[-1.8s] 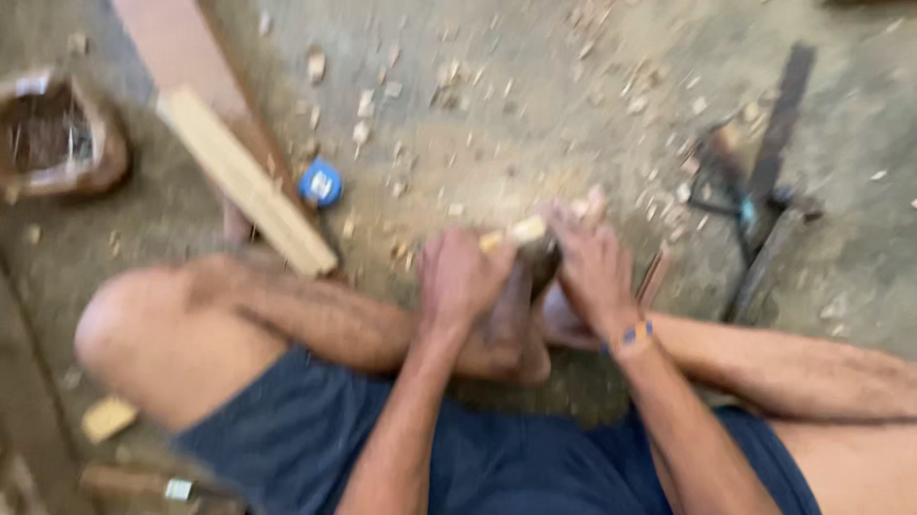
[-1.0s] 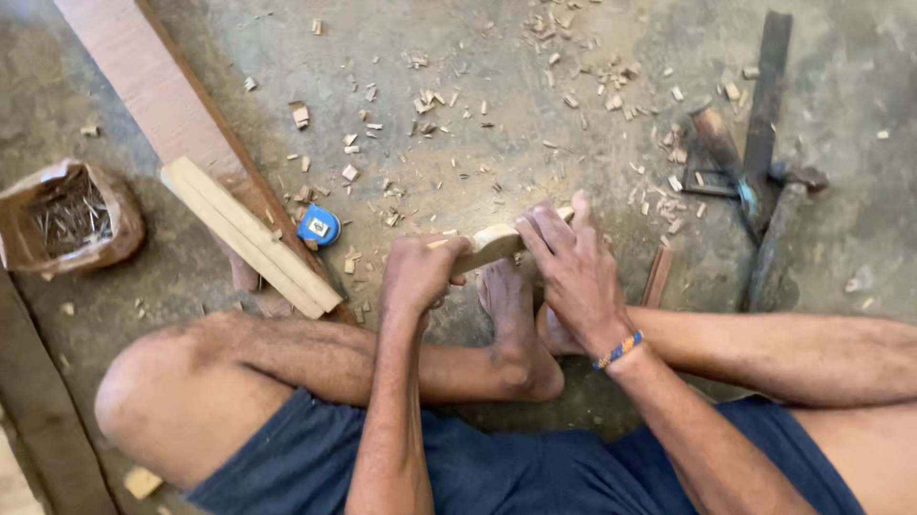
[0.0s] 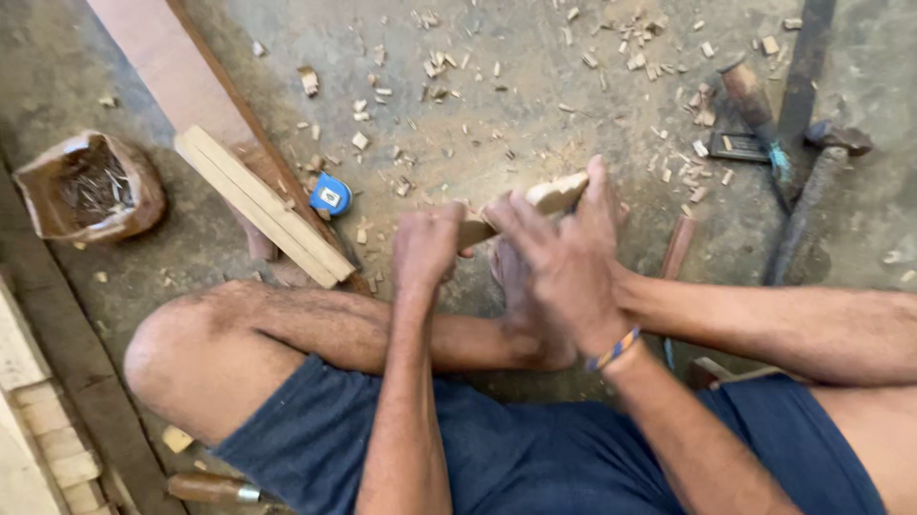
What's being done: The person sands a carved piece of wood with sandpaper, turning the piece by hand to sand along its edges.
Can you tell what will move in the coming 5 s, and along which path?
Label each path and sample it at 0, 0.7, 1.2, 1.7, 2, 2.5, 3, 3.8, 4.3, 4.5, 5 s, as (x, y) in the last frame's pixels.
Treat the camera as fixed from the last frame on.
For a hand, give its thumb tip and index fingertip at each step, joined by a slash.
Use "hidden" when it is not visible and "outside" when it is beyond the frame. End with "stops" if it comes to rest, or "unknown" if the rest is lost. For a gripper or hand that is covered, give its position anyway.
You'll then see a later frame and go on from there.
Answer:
carved scalloped wood piece: (513, 209) (494, 219) (506, 215) (509, 223) (518, 213) (524, 212) (619, 240) (628, 256) (591, 272) (565, 249) (504, 226)
folded reddish-brown sandpaper: hidden hidden hidden hidden hidden (655, 199) (611, 200) (655, 249) (664, 236) (673, 244) (588, 290)
left hand: (461, 223)/(463, 227) (462, 222)/(459, 234) (462, 215)/(459, 222) (461, 198)/(464, 208) (459, 203)/(454, 208) (440, 228)/(467, 240) (554, 268)/(570, 256) (584, 336)/(569, 298) (580, 339)/(587, 317) (584, 350)/(577, 297) (573, 360)/(558, 289)
right hand: (538, 246)/(502, 200) (524, 231)/(490, 211) (530, 236)/(496, 208) (530, 245)/(504, 208) (530, 237)/(509, 195) (643, 197)/(640, 174) (658, 201)/(626, 192) (651, 209)/(625, 201) (676, 227)/(678, 183) (672, 241)/(647, 231) (574, 350)/(567, 334)

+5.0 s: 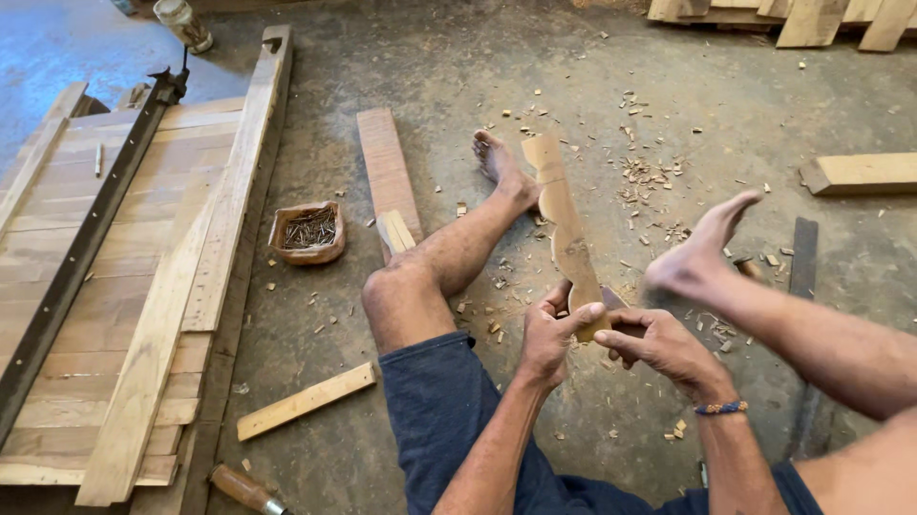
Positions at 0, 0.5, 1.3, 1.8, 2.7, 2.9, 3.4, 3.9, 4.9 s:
carved scalloped wood piece: (565, 236) (552, 282) (583, 299) (584, 304) (590, 292) (584, 290) stops
folded reddish-brown sandpaper: (612, 300) (636, 307) (616, 278) (596, 263) (587, 242) (590, 246) (595, 231) (583, 240) (585, 237)
left hand: (598, 312)/(592, 278) (487, 250)/(482, 243) (588, 327)/(595, 337) (576, 327)/(594, 348) (577, 322)/(600, 342) (573, 316)/(597, 335) (574, 323)/(602, 347) (577, 309)/(594, 330) (572, 312)/(588, 340)
right hand: (599, 339)/(595, 342) (645, 334)/(634, 338) (613, 290)/(606, 271) (593, 269)/(598, 272) (588, 249)/(583, 242) (592, 246)/(587, 242) (601, 233)/(598, 233) (581, 248)/(577, 234) (585, 238)/(580, 230)

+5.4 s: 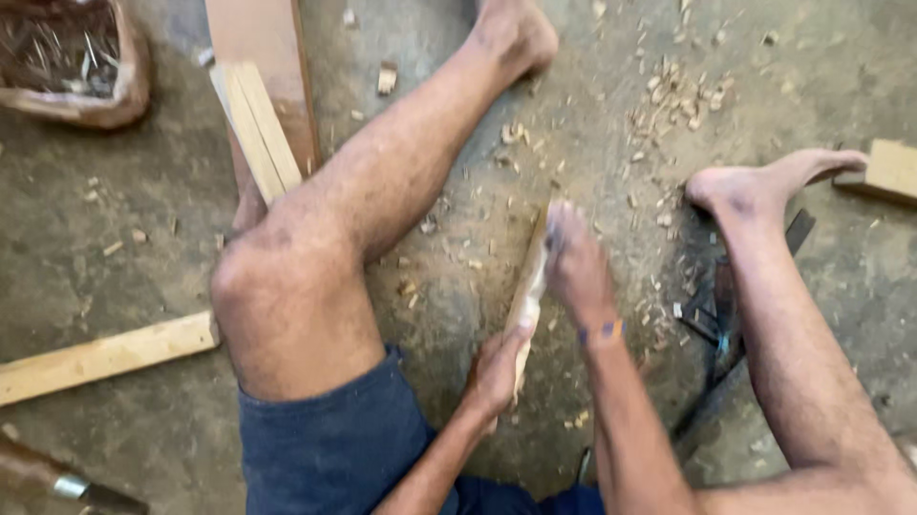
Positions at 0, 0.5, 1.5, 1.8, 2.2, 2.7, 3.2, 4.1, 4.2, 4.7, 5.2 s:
carved scalloped wood piece: (529, 298) (536, 302) (534, 301) (533, 314) (542, 301) (540, 297) (541, 301) (524, 320) (525, 301) (530, 319) (528, 305)
folded reddish-brown sandpaper: (555, 222) (565, 248) (550, 265) (545, 269) (564, 266) (580, 228) (579, 231) (543, 285) (539, 284) (553, 268) (554, 282)
left hand: (521, 330)/(530, 355) (544, 329)/(521, 325) (541, 357)/(511, 337) (541, 363)/(504, 332) (540, 356)/(509, 336) (540, 372)/(518, 361) (541, 365)/(519, 351) (528, 362)/(498, 340) (525, 361)/(500, 344) (529, 378)/(498, 356) (523, 365)/(500, 351)
right hand: (555, 242)/(546, 212) (562, 263)/(556, 221) (550, 275)/(542, 247) (549, 277)/(540, 244) (554, 272)/(552, 248) (579, 245)/(578, 234) (568, 247)/(574, 227) (541, 288)/(533, 262) (528, 316)/(528, 288) (554, 293)/(551, 280) (553, 312)/(546, 283)

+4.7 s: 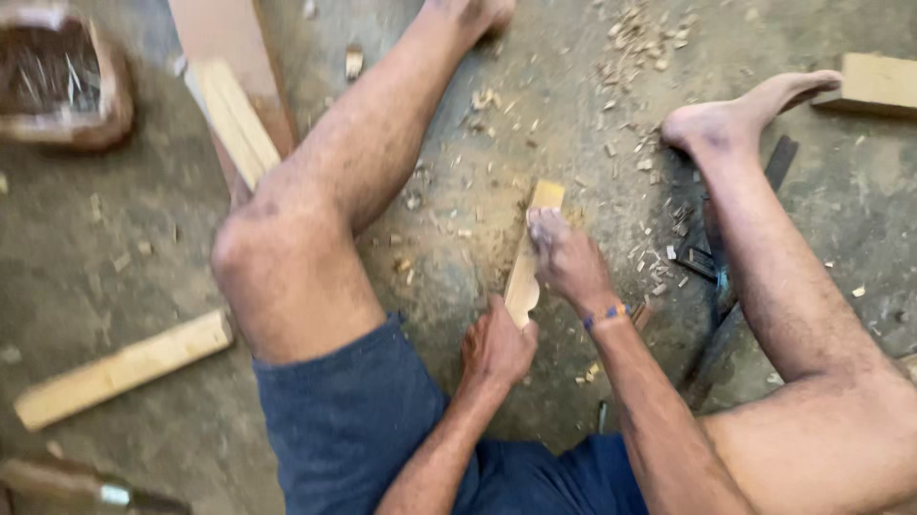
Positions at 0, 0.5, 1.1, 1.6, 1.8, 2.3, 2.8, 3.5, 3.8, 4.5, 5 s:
carved scalloped wood piece: (523, 270) (520, 258) (521, 269) (518, 273) (513, 273) (524, 260) (540, 245) (583, 311) (558, 250) (521, 271) (527, 266)
folded reddish-brown sandpaper: (539, 220) (540, 231) (540, 244) (531, 194) (523, 246) (554, 193) (613, 222) (575, 295) (663, 242) (555, 240) (557, 224)
left hand: (529, 325)/(498, 310) (522, 315)/(500, 307) (526, 320)/(492, 297) (529, 339)/(493, 320) (528, 327)/(486, 300) (525, 323)/(499, 314) (542, 327)/(504, 316) (585, 236)/(559, 195) (479, 231)/(468, 209) (514, 325)/(501, 326) (514, 322)/(491, 309)
right hand: (543, 243)/(539, 233) (543, 260)/(533, 232) (534, 257)/(527, 239) (528, 202)/(524, 192) (517, 263)/(508, 243) (552, 211)/(549, 204) (617, 217)/(623, 183) (574, 303)/(551, 285) (651, 238)/(652, 212) (544, 252)/(545, 236) (555, 235)/(550, 218)

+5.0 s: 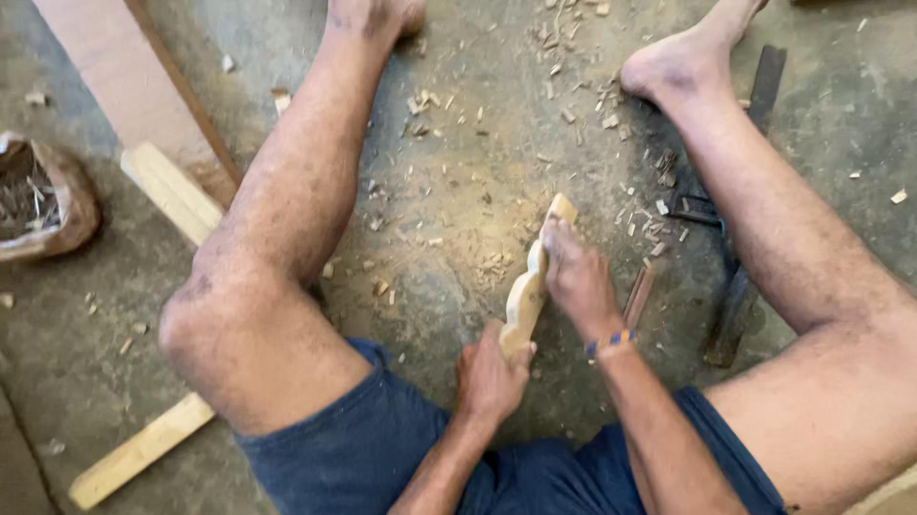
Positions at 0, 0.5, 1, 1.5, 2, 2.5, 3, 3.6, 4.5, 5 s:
carved scalloped wood piece: (532, 282) (525, 288) (524, 275) (451, 210) (470, 256) (464, 243) (464, 236) (469, 226) (444, 230) (444, 242)
folded reddish-brown sandpaper: (553, 229) (543, 237) (549, 230) (628, 239) (587, 257) (509, 244) (493, 214) (504, 213) (475, 214) (457, 207)
left hand: (531, 346)/(505, 335) (524, 344)/(501, 331) (517, 346)/(494, 329) (388, 197)/(374, 184) (405, 195)/(412, 196) (380, 174)/(385, 207) (395, 194)/(399, 223) (384, 181)/(391, 209) (390, 168)/(400, 196) (408, 190)/(410, 217)
right hand: (553, 242)/(545, 224) (541, 246)/(539, 224) (555, 239)/(550, 224) (634, 241)/(636, 231) (578, 269)/(597, 238) (511, 237)/(516, 210) (486, 209)/(477, 214) (504, 211)/(505, 231) (467, 215)/(469, 221) (458, 205)/(459, 224)

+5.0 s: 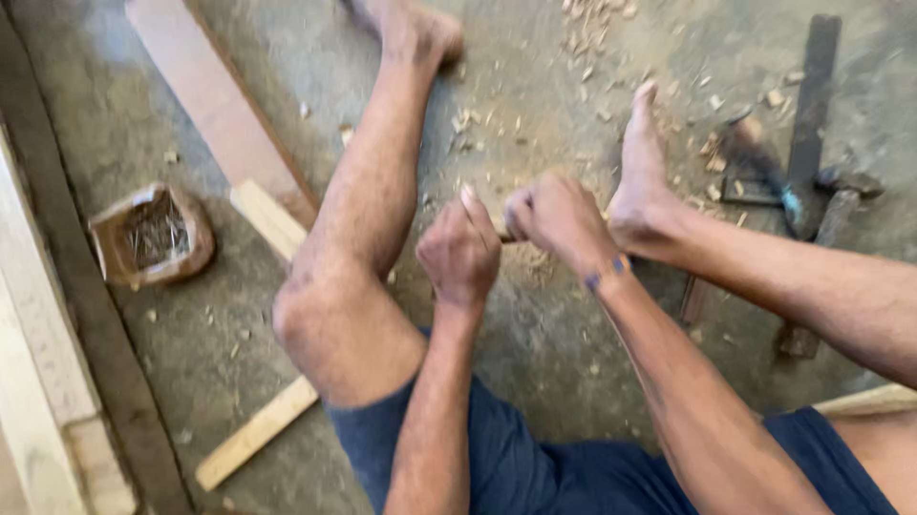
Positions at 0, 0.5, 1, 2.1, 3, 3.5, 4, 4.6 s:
carved scalloped wood piece: (507, 236) (511, 241) (526, 240) (494, 223) (501, 233) (501, 233) (504, 227) (527, 235)
folded reddish-brown sandpaper: (519, 205) (533, 224) (571, 222) (515, 190) (507, 194) (503, 196) (512, 196) (608, 188)
left hand: (472, 191)/(476, 215) (478, 187)/(483, 211) (453, 184)/(461, 212) (450, 171)/(457, 199) (455, 198)/(463, 226) (458, 202)/(468, 230) (466, 213)/(465, 224) (458, 182)/(466, 209)
right hand: (519, 202)/(522, 220) (520, 213)/(529, 225) (566, 215)/(566, 199) (503, 207)/(512, 224) (495, 201)/(505, 212) (491, 208)/(495, 218) (497, 197)/(504, 211) (593, 198)/(617, 149)

